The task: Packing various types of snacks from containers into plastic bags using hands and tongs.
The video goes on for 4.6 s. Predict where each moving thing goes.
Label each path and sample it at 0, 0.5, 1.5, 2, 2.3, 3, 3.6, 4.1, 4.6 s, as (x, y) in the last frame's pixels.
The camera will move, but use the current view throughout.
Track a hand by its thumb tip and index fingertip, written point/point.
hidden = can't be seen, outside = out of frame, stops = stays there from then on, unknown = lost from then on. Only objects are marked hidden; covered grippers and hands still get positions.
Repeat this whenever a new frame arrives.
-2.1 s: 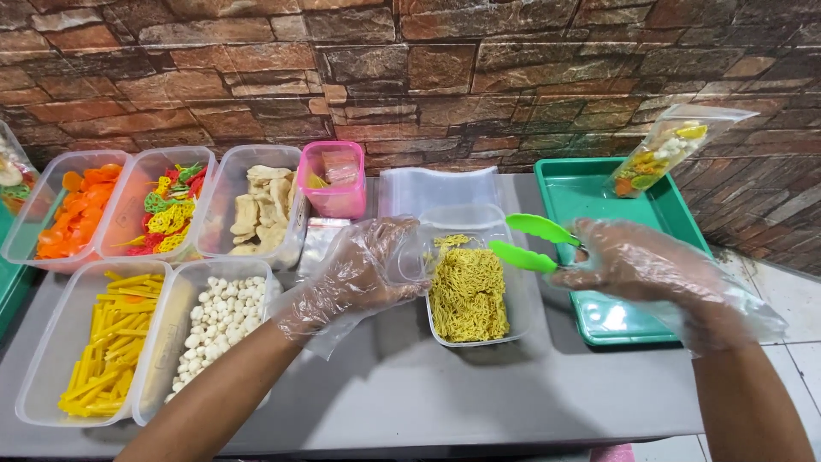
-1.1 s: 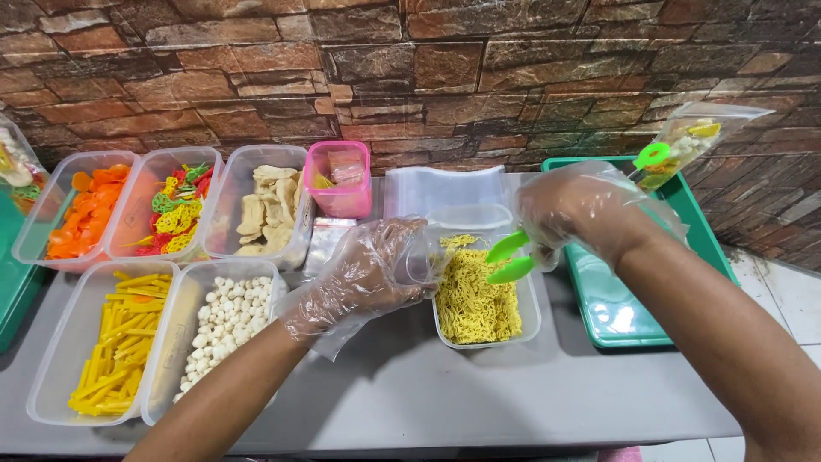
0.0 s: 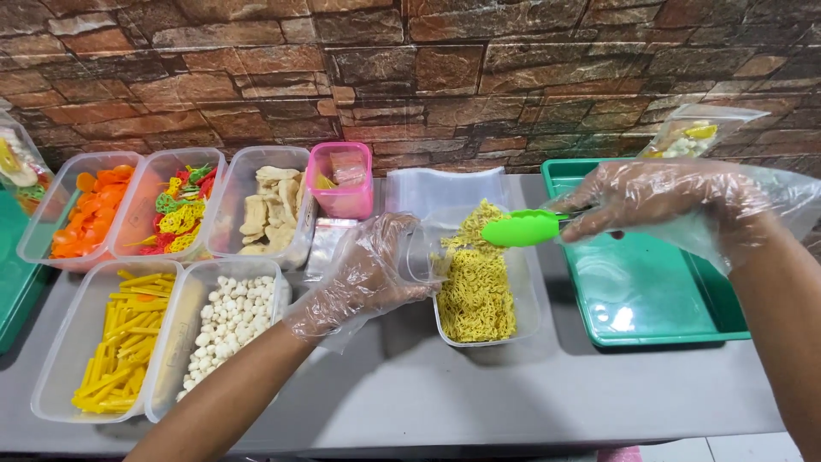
green-tipped metal tongs: (571, 218) (533, 237) (488, 256) (591, 227) (635, 265) (632, 284) stops
clear plastic zip bag: (417, 257) (418, 253) (420, 257) (398, 234) (399, 237) (406, 233) (412, 228) (441, 206) (453, 195)
clear tub of dried yellow noodles: (482, 281) (482, 281) (482, 281) (482, 281) (482, 281) (482, 281) (533, 314) (453, 320) (454, 320)
left hand: (438, 284)/(416, 221) (438, 280)/(417, 218) (439, 286)/(421, 215) (432, 255)/(386, 186) (429, 272)/(417, 211) (410, 266)/(388, 217) (399, 227)/(388, 218) (439, 220)/(427, 220) (431, 253)/(414, 232)
right hand: (563, 240)/(543, 225) (514, 247)/(523, 260) (448, 264)/(461, 257) (562, 225)/(562, 210) (601, 267)/(647, 255) (554, 268)/(584, 243) (577, 335)/(586, 308) (506, 293)/(497, 293) (475, 239)/(485, 229)

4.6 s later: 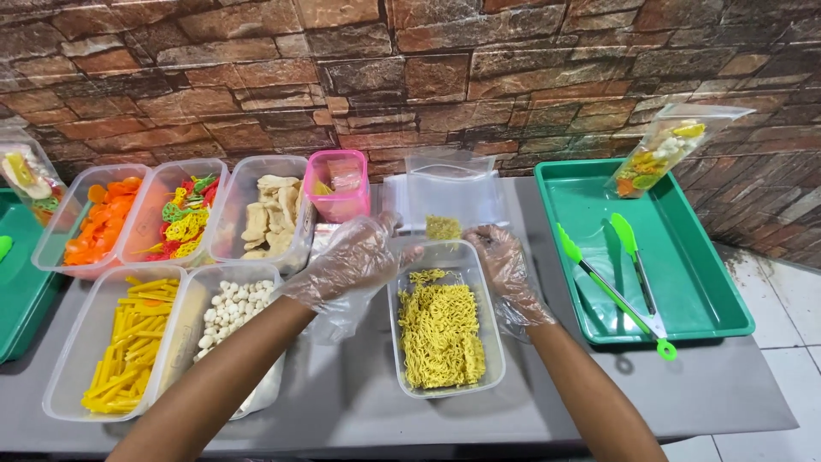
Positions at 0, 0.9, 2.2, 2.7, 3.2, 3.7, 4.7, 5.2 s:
clear plastic zip bag: (449, 199) (465, 199) stops
clear tub of dried yellow noodles: (444, 320) (396, 309) (11, 320) (26, 345) (12, 359) (18, 354) stops
clear tub of orange round crackers: (96, 221) (96, 221) (96, 221) (96, 221) (96, 221) (96, 221) (96, 221) (79, 212)
left hand: (422, 254)/(407, 235) (425, 243)/(413, 246) outside/(5, 220) (12, 255)/(18, 276) (55, 282)/(65, 285) (63, 279)/(63, 278) (121, 251)/(101, 263) (100, 251)/(91, 266)

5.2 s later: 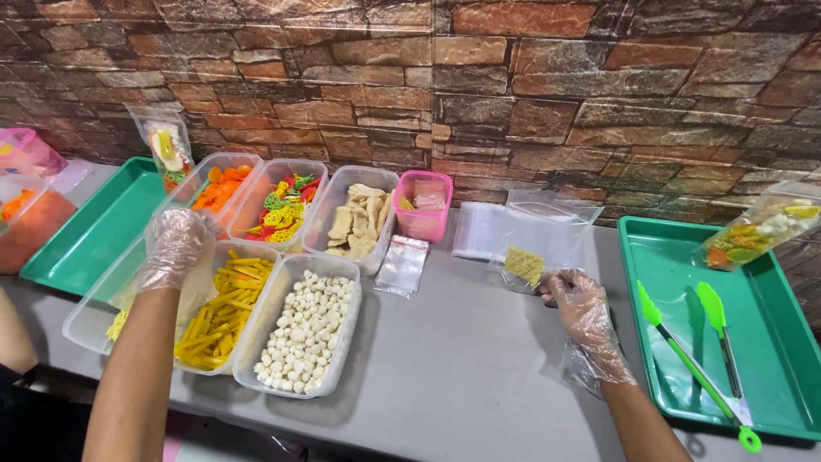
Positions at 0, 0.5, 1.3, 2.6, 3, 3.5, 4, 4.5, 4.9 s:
clear plastic zip bag: (544, 240) (543, 243) (539, 245) (610, 223) (648, 211) (557, 207) (495, 236) (501, 245) (496, 282)
clear tub of orange round crackers: (216, 189) (202, 179) (335, 189) (512, 308) (509, 313) (548, 321) (564, 312) stops
left hand: (209, 224)/(198, 236) (201, 218)/(202, 220) (300, 262)/(303, 266) (527, 391)/(501, 360) (465, 303)/(448, 282) (508, 302)/(490, 284) (564, 265)/(454, 194) (555, 238)/(487, 171) (524, 305)/(518, 246)
right hand: (551, 277)/(546, 278) (550, 276)/(546, 278) (546, 273)/(548, 273) (589, 272)/(586, 267) (615, 265)/(615, 264) (566, 281)/(568, 270) (516, 315)/(507, 312) (505, 317)/(499, 309) (547, 296)/(543, 270)

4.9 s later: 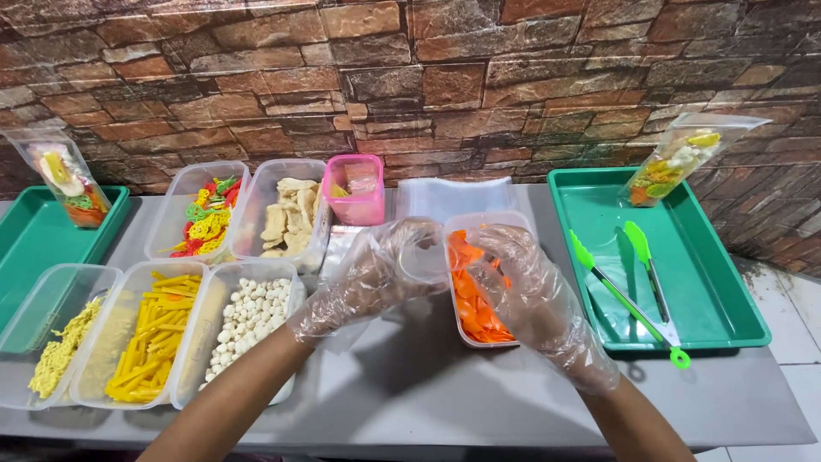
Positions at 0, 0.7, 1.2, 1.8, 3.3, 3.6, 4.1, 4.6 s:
green-tipped metal tongs: (634, 290) (634, 290) (634, 290) (634, 290) (582, 291) (551, 294) (547, 304) (540, 301)
clear plastic zip bag: (421, 259) (411, 272) (412, 284) stops
left hand: (449, 278)/(439, 220) (428, 301)/(418, 253) (420, 319)/(422, 256) (424, 314)/(429, 250) (428, 319)/(430, 248) stops
right hand: (471, 265)/(463, 239) (455, 288)/(450, 281) (519, 271)/(533, 261) (524, 286)/(530, 287) (527, 295)/(587, 314) (520, 310)/(550, 313) (511, 323)/(549, 323) (501, 311)/(541, 321)

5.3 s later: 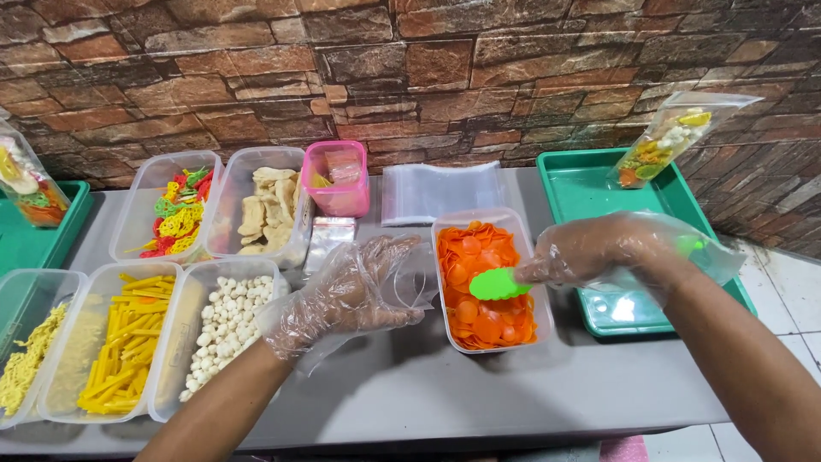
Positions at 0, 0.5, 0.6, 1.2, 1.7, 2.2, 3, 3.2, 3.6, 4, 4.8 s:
green-tipped metal tongs: (554, 269) (534, 269) (530, 271) (532, 269) (548, 257) (541, 253) (528, 252) (551, 235) (562, 241) (560, 246) (550, 254)
clear plastic zip bag: (408, 278) (411, 281) (411, 282) (410, 281) (413, 282) (414, 281) (406, 276) (383, 254) (378, 254) (379, 250) (379, 246)
left hand: (420, 318)/(421, 240) (425, 320)/(423, 243) (426, 320)/(424, 243) (425, 321)/(422, 244) (426, 321)/(427, 242) (426, 323)/(426, 241) (422, 309)/(412, 235) (408, 271)/(391, 217) (396, 259)/(375, 200) (392, 256)/(372, 198) (406, 274)/(372, 195)
right hand: (519, 273)/(558, 289) (490, 290)/(544, 284) (490, 287)/(542, 285) (491, 282)/(536, 293) (520, 261)/(559, 276) (511, 259)/(552, 275) (490, 248)/(556, 270) (522, 235)/(583, 264) (529, 232)/(590, 266) (524, 241)/(585, 270) (510, 247)/(584, 260)

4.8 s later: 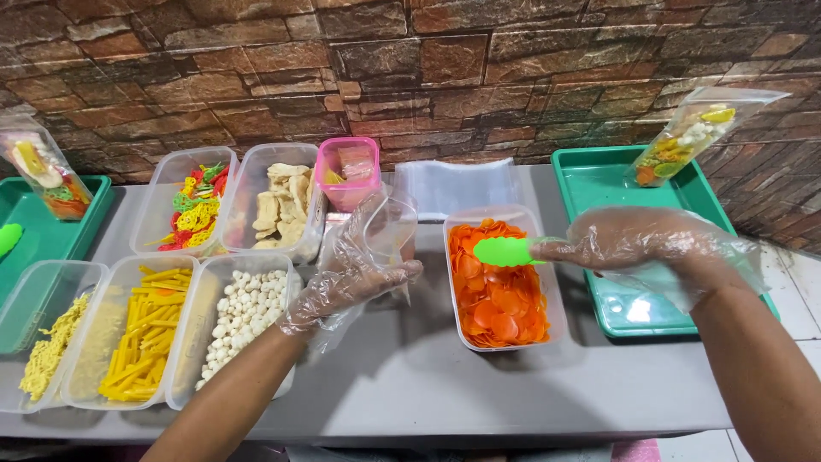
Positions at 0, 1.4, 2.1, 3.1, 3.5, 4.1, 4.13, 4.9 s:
green-tipped metal tongs: (564, 252) (570, 257) (547, 261) (580, 249) (570, 255) stops
clear plastic zip bag: (391, 241) (422, 257) (428, 267) (393, 240) stops
left hand: (418, 269)/(385, 190) (430, 298)/(421, 220) (445, 308)/(428, 238) (418, 270)/(389, 190) (413, 262)/(387, 187) (407, 262)/(384, 188) (410, 264)/(383, 184) (418, 279)/(396, 191)
right hand: (524, 244)/(600, 258) (535, 257)/(593, 273) (516, 268)/(555, 282) (548, 247)/(603, 271) (534, 248)/(605, 264) (527, 251)/(601, 274) (526, 251)/(599, 273) (526, 251)/(599, 266)

